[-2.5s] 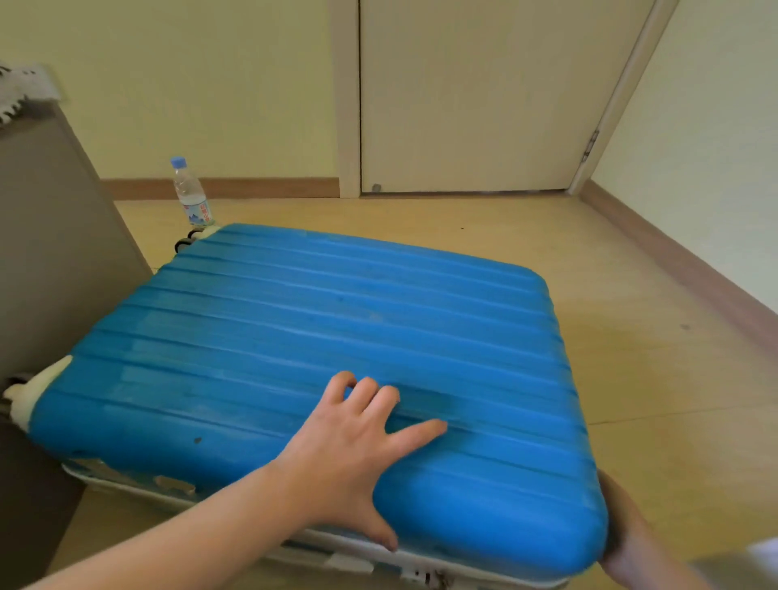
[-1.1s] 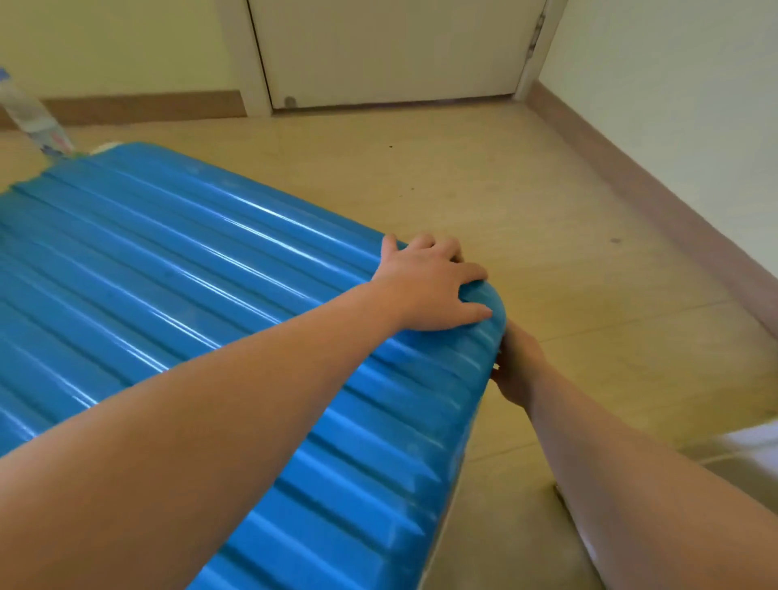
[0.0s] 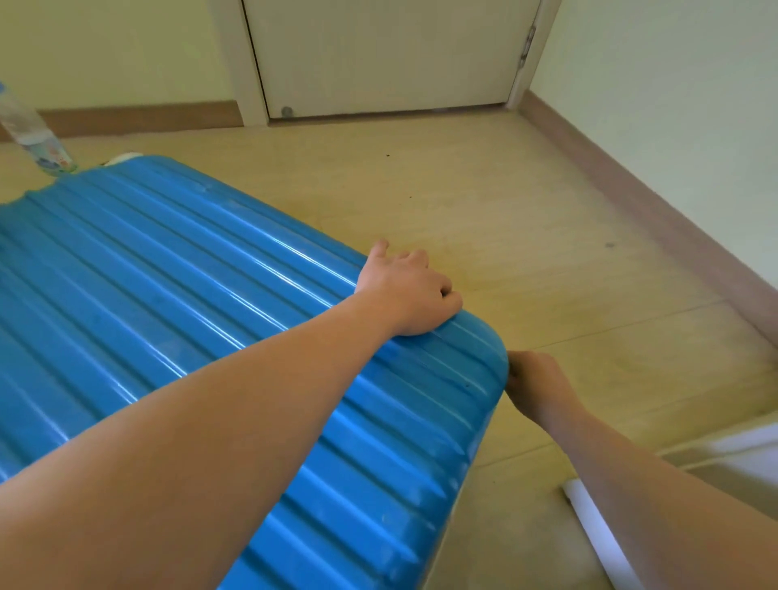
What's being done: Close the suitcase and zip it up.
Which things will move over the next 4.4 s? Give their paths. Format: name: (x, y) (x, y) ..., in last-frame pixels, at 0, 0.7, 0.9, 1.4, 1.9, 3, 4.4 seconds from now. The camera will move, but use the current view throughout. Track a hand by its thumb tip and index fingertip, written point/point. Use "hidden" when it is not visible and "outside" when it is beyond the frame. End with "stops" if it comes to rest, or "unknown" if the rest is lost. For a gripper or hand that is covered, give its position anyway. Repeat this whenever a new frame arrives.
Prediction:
blue hard-shell suitcase: (207, 347) (207, 342) (206, 338) (220, 344) (209, 345) (222, 340) (215, 336)
left hand: (457, 283)/(442, 300) (455, 281)/(437, 310) (453, 280)/(428, 315) (514, 333)/(476, 303) (509, 372)/(521, 329) (509, 364)/(512, 303) (493, 388)/(494, 298)
right hand: (497, 363)/(499, 375) (508, 353)/(496, 354) (504, 372)/(495, 369) (523, 406)/(512, 397) (522, 357)/(501, 349) (514, 378)/(501, 367) (494, 388)/(484, 385)

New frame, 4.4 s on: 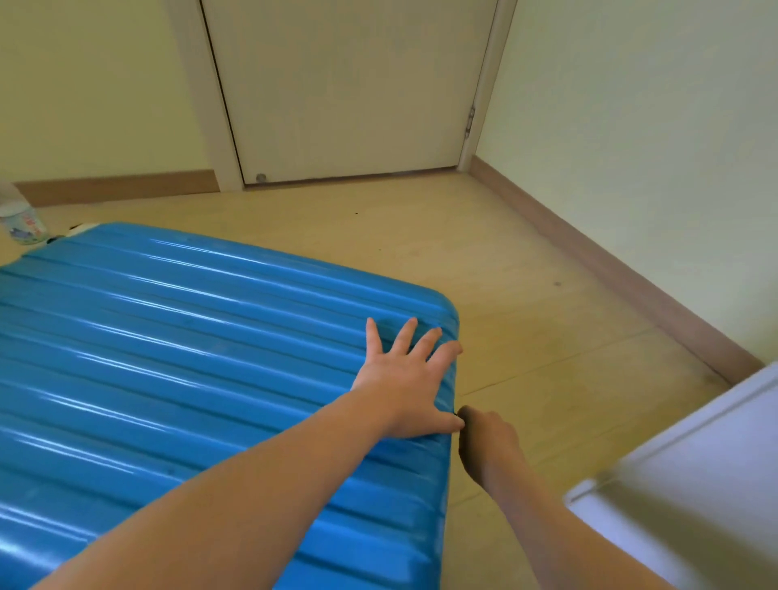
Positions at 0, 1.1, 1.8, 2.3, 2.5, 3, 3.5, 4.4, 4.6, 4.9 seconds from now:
blue hard-shell suitcase: (207, 389) (198, 379) (227, 339) (224, 342) (227, 341) (244, 328) (235, 332) (245, 328) stops
left hand: (466, 416)/(459, 336) (392, 548)/(446, 416) (372, 476)/(426, 375) (366, 515)/(399, 394) (368, 509)/(401, 395) (407, 486)/(417, 377) (406, 491)/(418, 378) (381, 437)/(422, 347) (383, 445)/(418, 351) (330, 445)/(347, 343)
right hand: (468, 419)/(460, 417) (456, 393)/(460, 403) (474, 441)/(462, 432) (475, 421)/(464, 415) (474, 416)/(457, 402) (489, 461)/(474, 453) (482, 466)/(473, 482) (434, 465)/(425, 462) (426, 461)/(421, 455) (412, 463)/(405, 475)

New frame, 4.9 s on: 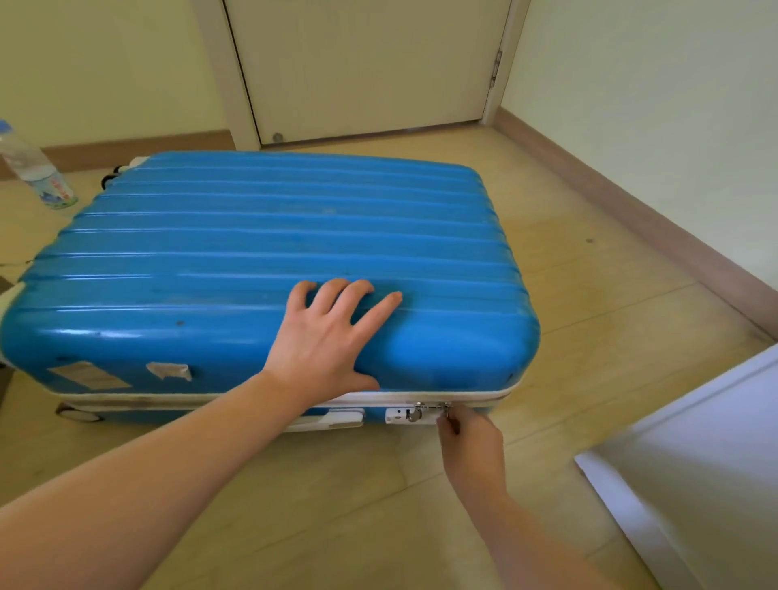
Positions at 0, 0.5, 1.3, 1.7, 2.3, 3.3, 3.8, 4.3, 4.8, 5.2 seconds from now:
blue hard-shell suitcase: (286, 280) (279, 280) (277, 286) (267, 289) (268, 291) (273, 286) (265, 309) (257, 318) (40, 174) hidden
left hand: (369, 392)/(383, 292) (366, 397)/(379, 298) (363, 399)/(380, 309) (371, 393)/(378, 305) (368, 396)/(379, 308) (368, 383)/(380, 300) (345, 423)/(358, 325) (366, 311)/(355, 277) outside unknown
right hand: (448, 411)/(441, 422) (409, 418)/(405, 415) (428, 409)/(425, 422) (418, 411)/(425, 415) (415, 402)/(413, 419) (413, 400)/(411, 415) (517, 426)/(511, 414) (476, 366)/(464, 373) (318, 321)/(302, 347) unknown

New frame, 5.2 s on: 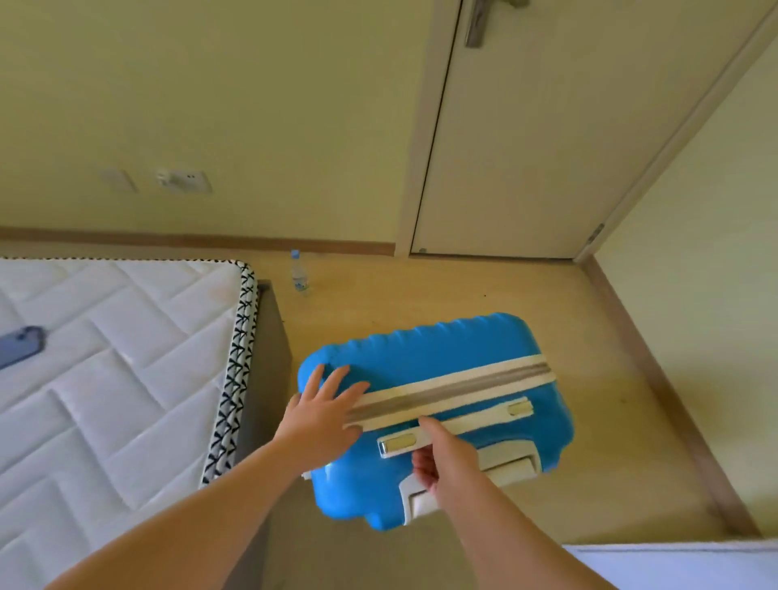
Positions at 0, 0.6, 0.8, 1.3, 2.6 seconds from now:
blue hard-shell suitcase: (432, 414) (450, 378) (492, 351) (614, 318) outside
left hand: (361, 418)/(368, 373) (389, 430)/(407, 347) (431, 383)/(458, 316) (554, 326)/(606, 289) outside
right hand: (414, 420)/(418, 442) (431, 448)/(456, 367) (471, 402)/(498, 332) (582, 346)/(627, 303) outside

